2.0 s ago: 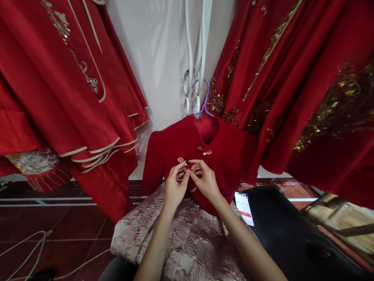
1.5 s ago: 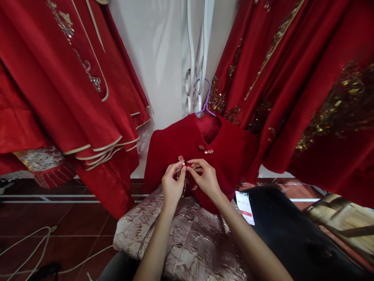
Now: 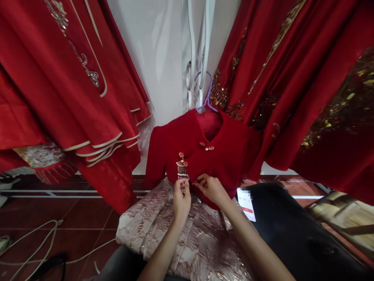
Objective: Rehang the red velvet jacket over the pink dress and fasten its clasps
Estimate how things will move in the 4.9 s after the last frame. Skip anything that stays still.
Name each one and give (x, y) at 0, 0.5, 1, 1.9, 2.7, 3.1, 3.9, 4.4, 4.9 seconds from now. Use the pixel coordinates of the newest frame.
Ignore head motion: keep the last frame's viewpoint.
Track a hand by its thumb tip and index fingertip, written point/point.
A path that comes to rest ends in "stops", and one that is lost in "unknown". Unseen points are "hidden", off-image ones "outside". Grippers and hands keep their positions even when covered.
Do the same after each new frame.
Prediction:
left hand: (186, 180)/(187, 179) (190, 181)/(192, 176) (195, 184)/(195, 176) (195, 184)/(193, 180) (184, 182)/(183, 176) (188, 185)/(191, 179) (192, 184)/(192, 183) (189, 171)/(188, 166) (186, 162)/(185, 161)
right hand: (197, 183)/(197, 181) (204, 179)/(207, 179) (202, 181)/(206, 181) (198, 183)/(202, 182) (199, 178)/(199, 177) (200, 179)/(199, 178) (197, 182)/(196, 180) (211, 192)/(212, 188) (213, 193)/(214, 189)

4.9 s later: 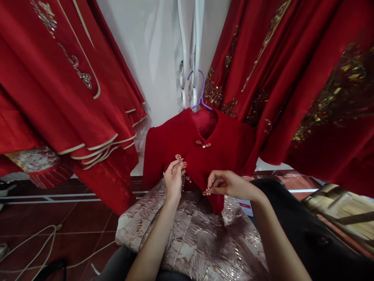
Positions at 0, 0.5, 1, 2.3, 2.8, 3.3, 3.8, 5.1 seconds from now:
red velvet jacket: (198, 154) (199, 156) (200, 156) (201, 160) (197, 133) (201, 135) (201, 136) (152, 154)
pink brocade dress: (189, 233) (189, 233) (189, 233) (189, 233) (189, 233) (189, 233) (189, 233) (192, 211)
left hand: (182, 162)/(181, 161) (205, 150)/(204, 143) (204, 148)/(204, 146) (177, 139)/(180, 129) (156, 112)/(159, 107) (166, 126)/(170, 121) (167, 128)/(169, 124) (134, 129)/(132, 127)
right hand: (209, 191)/(210, 187) (223, 203)/(222, 199) (226, 196)/(222, 188) (220, 133)/(228, 119) (222, 116)/(246, 97) (240, 193)/(240, 199) (236, 199)/(244, 202) (232, 129)/(235, 133)

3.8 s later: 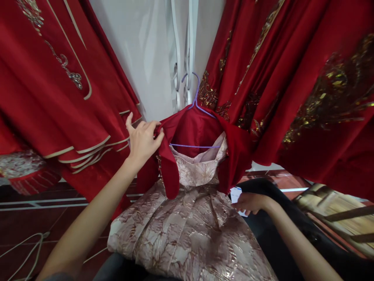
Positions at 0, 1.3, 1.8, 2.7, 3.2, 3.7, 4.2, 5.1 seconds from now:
red velvet jacket: (196, 138) (147, 157) (138, 171) (151, 171) (145, 171) (158, 183) (158, 182) (166, 186)
pink brocade dress: (188, 218) (187, 213) (187, 216) (189, 217) (187, 217) (186, 232) stops
left hand: (162, 130)/(164, 126) (128, 131)/(126, 129) (130, 137)/(143, 133) (155, 132)/(159, 130) (131, 140)/(134, 137) (161, 158)/(173, 155) (162, 159)/(173, 158) (177, 168)/(189, 169)
right hand: (231, 201)/(238, 204) (226, 131)/(229, 135) (229, 134)/(230, 128) (236, 130)/(233, 130) (252, 139)/(251, 140) (256, 160)/(256, 160) (264, 150)/(266, 151) (236, 128)/(235, 128)

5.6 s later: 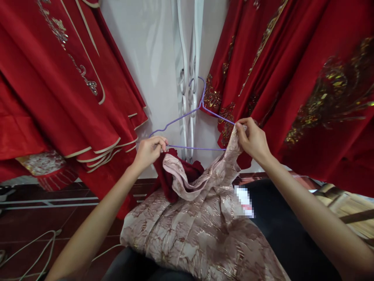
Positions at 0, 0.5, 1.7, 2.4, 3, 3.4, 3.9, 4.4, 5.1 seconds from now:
red velvet jacket: (168, 178) (163, 189) (163, 189) (163, 189) (163, 189) (157, 182) (173, 141) (179, 136) (191, 134)
pink brocade dress: (196, 225) (197, 223) (197, 217) (198, 216) (200, 217) (199, 215) (201, 214) (195, 214) (195, 214)
left hand: (162, 145)/(166, 151) (152, 162)/(160, 160) (146, 149)/(148, 149) (148, 140)/(152, 141) (154, 179)/(153, 172) (158, 155)/(158, 155) (175, 117)/(174, 115) (169, 104)/(171, 101) (159, 109)/(161, 108)
right hand: (237, 126)/(236, 126) (238, 126)/(237, 126) (237, 124)/(236, 125) (238, 123)/(237, 124) (235, 124)/(235, 125) (237, 124)/(236, 126) (237, 121)/(241, 131) (206, 143)/(200, 145) (216, 112)/(213, 103)

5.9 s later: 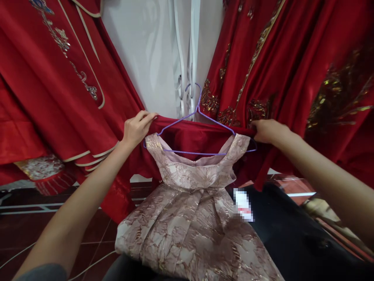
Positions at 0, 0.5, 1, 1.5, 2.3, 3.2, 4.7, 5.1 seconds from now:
red velvet jacket: (198, 140) (202, 144) (200, 142) (199, 142) (197, 145) (196, 158) stops
left hand: (153, 119)/(157, 114) (154, 131)/(158, 125) (158, 131)/(152, 128) (161, 135)/(153, 134) (171, 139)/(166, 137) (189, 159)/(187, 156) (191, 158)/(191, 161) (190, 157)/(191, 160)
right hand: (254, 137)/(250, 133) (267, 129)/(262, 133) (239, 137)/(244, 136) (239, 136)/(239, 131) (218, 141)/(219, 144) (196, 157)/(197, 153) (195, 158)/(194, 151) (195, 158)/(194, 151)

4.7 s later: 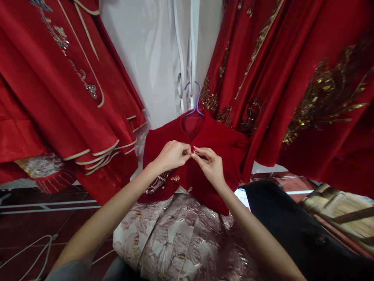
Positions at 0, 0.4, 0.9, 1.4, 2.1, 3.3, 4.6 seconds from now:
left hand: (190, 155)/(191, 159) (190, 155)/(191, 158) (191, 157)/(192, 157) (195, 155)/(196, 155) (170, 174)/(167, 171) (174, 165)/(172, 161) (172, 192)/(173, 187)
right hand: (194, 156)/(193, 149) (195, 155)/(193, 149) (196, 157)/(194, 147) (199, 155)/(196, 144) (218, 177)/(221, 170) (177, 163)/(175, 160) (191, 191)/(192, 190)

